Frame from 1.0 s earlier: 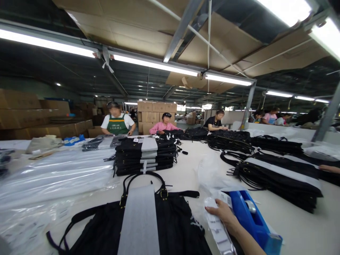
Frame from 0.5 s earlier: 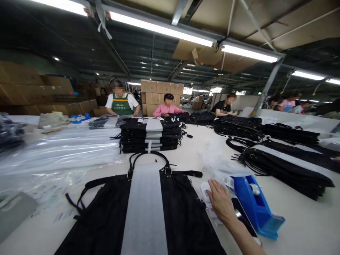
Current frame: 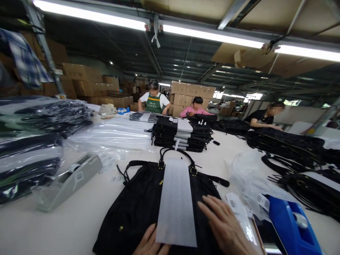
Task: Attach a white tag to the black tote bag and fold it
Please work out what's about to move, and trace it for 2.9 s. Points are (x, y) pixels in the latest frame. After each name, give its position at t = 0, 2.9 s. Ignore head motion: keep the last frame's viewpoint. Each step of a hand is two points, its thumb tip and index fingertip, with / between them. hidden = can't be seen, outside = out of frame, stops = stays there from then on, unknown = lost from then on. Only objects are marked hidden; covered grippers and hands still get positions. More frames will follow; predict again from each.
black tote bag: (167, 209) (154, 218)
white foam wrapping strip: (177, 202) (169, 207)
right hand: (215, 214)/(202, 200) outside

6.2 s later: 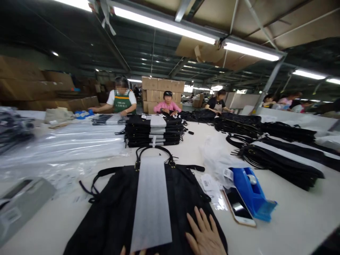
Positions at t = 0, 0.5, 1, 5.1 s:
black tote bag: (149, 212) (153, 212) (158, 211) (155, 228)
white foam wrapping strip: (152, 203) (152, 207) (152, 211) (155, 227)

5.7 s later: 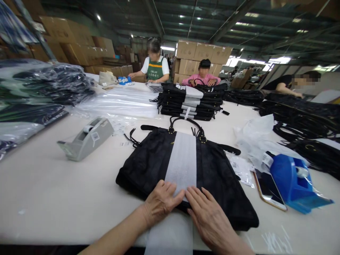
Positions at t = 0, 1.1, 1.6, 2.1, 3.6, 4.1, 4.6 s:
white foam wrapping strip: (182, 174) (181, 175) (179, 170) (184, 160) hidden hidden (183, 164)
piece of clear tape: hidden hidden hidden hidden hidden (325, 206) (215, 168)
left hand: (178, 195)/(184, 190) (176, 205)/(183, 202) (175, 191)/(175, 189) (176, 180)/(183, 177) unknown

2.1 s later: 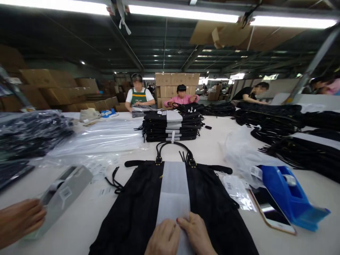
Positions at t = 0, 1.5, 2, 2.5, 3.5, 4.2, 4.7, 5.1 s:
piece of clear tape: hidden hidden (322, 221) (205, 208) (184, 229) hidden hidden hidden
piece of clear tape: hidden hidden hidden hidden hidden hidden (314, 223) (235, 208)
right hand: (178, 218)/(178, 226) (303, 190)/(308, 198) (322, 225)/(316, 227) (201, 208)/(203, 218) (189, 235)/(181, 237) (305, 191)/(311, 198) (314, 225)/(309, 229) unknown

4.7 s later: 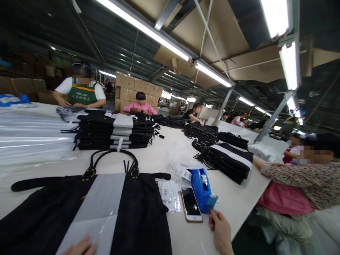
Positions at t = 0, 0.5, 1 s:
white foam wrapping strip: hidden (93, 226) (90, 217)
piece of clear tape: (212, 208) (164, 213) (82, 221)

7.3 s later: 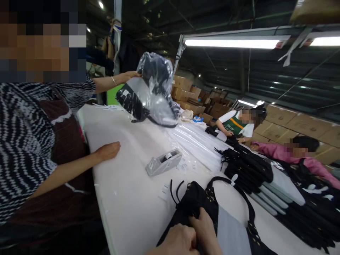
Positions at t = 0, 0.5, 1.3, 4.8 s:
left hand: (190, 244)/(193, 245) (191, 216)/(190, 216) (197, 209)/(201, 201) unknown
right hand: (195, 213)/(194, 213) (212, 210)/(209, 214) (203, 208)/(200, 210) outside

